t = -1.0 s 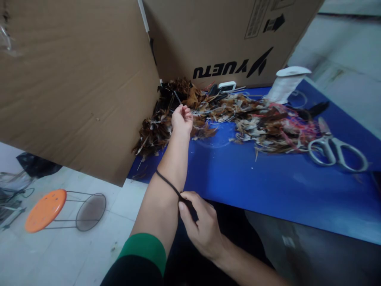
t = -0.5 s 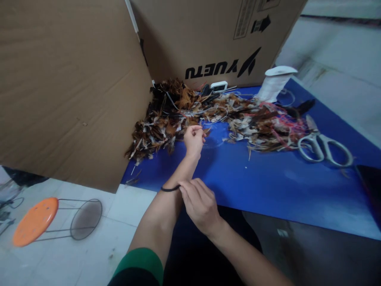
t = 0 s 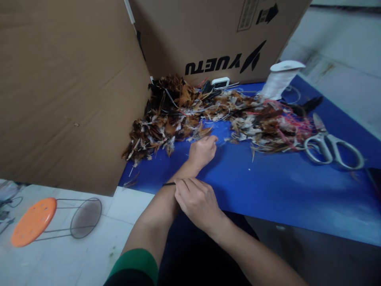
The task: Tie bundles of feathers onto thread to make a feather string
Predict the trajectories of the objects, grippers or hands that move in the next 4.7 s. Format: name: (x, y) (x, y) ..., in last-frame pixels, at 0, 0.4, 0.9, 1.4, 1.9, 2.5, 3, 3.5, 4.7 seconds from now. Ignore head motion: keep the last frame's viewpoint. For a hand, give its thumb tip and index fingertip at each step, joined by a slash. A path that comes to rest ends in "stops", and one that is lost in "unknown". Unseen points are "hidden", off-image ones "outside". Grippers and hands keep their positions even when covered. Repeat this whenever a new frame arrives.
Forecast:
small bunch of brown feathers: hidden hidden hidden hidden (204, 139) (227, 130) (227, 131) (214, 133) (205, 151)
left hand: (213, 142)/(218, 141) (184, 136)/(185, 135) (171, 140)/(170, 141) (166, 127)/(164, 133) (201, 143)/(196, 149) (200, 141)/(198, 140) (191, 138)/(191, 138) (211, 138)/(205, 139) (146, 163)/(141, 158)
right hand: (180, 187)/(177, 186) (197, 169)/(198, 171) (206, 155)/(203, 157) (212, 148)/(209, 149) (205, 146)/(204, 145) (230, 129)/(231, 135) (227, 131)/(230, 137) (216, 137)/(218, 140) (212, 144)/(212, 146)

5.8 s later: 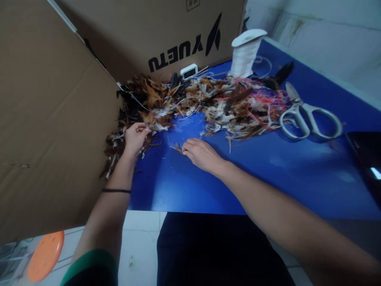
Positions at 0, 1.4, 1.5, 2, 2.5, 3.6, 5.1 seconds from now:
small bunch of brown feathers: (178, 149) (181, 146) (182, 145) (182, 145) (182, 145) (182, 146) (184, 127)
left hand: (148, 130)/(147, 127) (137, 168)/(140, 161) (139, 157)/(142, 152) (161, 129)/(160, 129) (139, 140)/(137, 143) (152, 134)/(153, 133) (188, 136)/(187, 137)
right hand: (185, 151)/(184, 154) (189, 147)/(186, 149) (189, 147)/(186, 149) (189, 147)/(187, 149) (189, 147)/(186, 149) (189, 148)/(186, 149) (194, 130)/(196, 125)

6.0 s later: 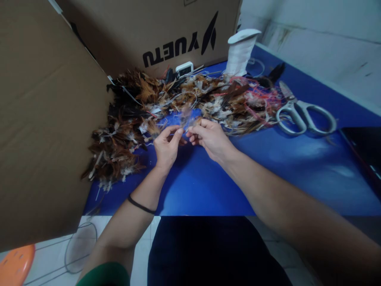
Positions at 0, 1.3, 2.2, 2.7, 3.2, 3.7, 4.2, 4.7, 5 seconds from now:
small bunch of brown feathers: (185, 120) (179, 123) (185, 123) (189, 123) (173, 118) (177, 119) (179, 120) (181, 122) (186, 123)
left hand: (183, 130)/(181, 129) (179, 127)/(179, 129) (188, 131)/(188, 135) (191, 134)/(189, 142) (177, 126)/(177, 128) (179, 127)/(179, 131) (180, 127)/(180, 131) (181, 128)/(181, 131) (183, 129)/(183, 131)
right hand: (188, 129)/(193, 131) (181, 134)/(184, 129) (184, 131)/(188, 133) (184, 131)/(189, 133) (214, 119)/(211, 118) (204, 127)/(205, 130) (194, 132)/(195, 130) (192, 134)/(192, 137) (191, 135)/(193, 139)

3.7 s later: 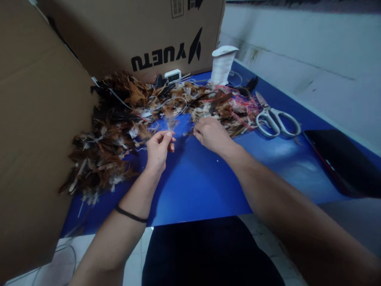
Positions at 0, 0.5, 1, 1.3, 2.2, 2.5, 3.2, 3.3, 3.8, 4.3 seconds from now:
small bunch of brown feathers: (171, 123) (172, 124) (174, 127) (179, 127) (182, 128) (173, 124) (172, 125) (172, 125) (180, 135) (181, 135)
left hand: (173, 131)/(173, 135) (174, 131)/(173, 135) (175, 132)/(174, 136) (177, 133)/(176, 135) (179, 134)/(178, 141) (174, 131)/(173, 137) (174, 131)/(174, 137) (174, 131)/(174, 137) (177, 137)/(180, 141) (179, 139)/(180, 139)
right hand: (195, 131)/(196, 134) (187, 136)/(187, 134) (186, 138)/(185, 141) (185, 139)/(186, 143) (189, 125)/(191, 130) (205, 120)/(201, 121) (197, 129)/(196, 129) (193, 127)/(195, 124) (182, 128)/(190, 127) (185, 130)/(190, 128)

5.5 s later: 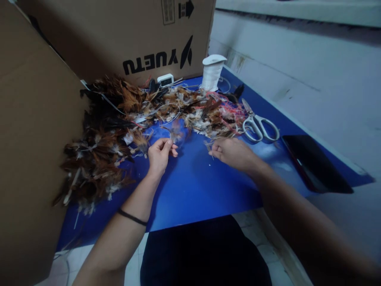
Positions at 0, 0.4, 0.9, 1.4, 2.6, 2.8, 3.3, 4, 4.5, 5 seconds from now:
small bunch of brown feathers: (176, 133) (179, 133) (182, 132) (177, 133) (186, 138) (187, 139) (183, 136) (187, 141) (186, 138) (190, 138)
left hand: (172, 139)/(172, 143) (176, 140)/(176, 145) (181, 141)/(180, 148) (179, 142)/(180, 150) (186, 146)/(186, 154) (186, 146)/(186, 154) (183, 143)/(183, 150) (184, 146)/(186, 149) (185, 146)/(186, 154) (186, 148)/(187, 154)
right hand: (213, 152)/(216, 155) (207, 153)/(209, 155) (190, 131)/(194, 123) (188, 137)/(194, 126) (195, 141)/(192, 137) (194, 144)/(190, 143) (186, 148)/(189, 146) (185, 143)/(190, 148) (184, 147)/(188, 148) (185, 147)/(188, 149)

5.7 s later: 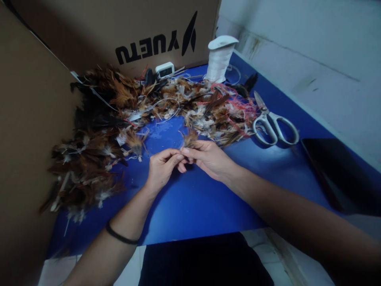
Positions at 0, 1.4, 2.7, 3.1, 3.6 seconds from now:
small bunch of brown feathers: (189, 140) (182, 141) stops
right hand: (182, 150)/(184, 155) (220, 134)/(215, 135) (186, 148)/(190, 143) (186, 148)/(188, 145) (188, 148)/(186, 151)

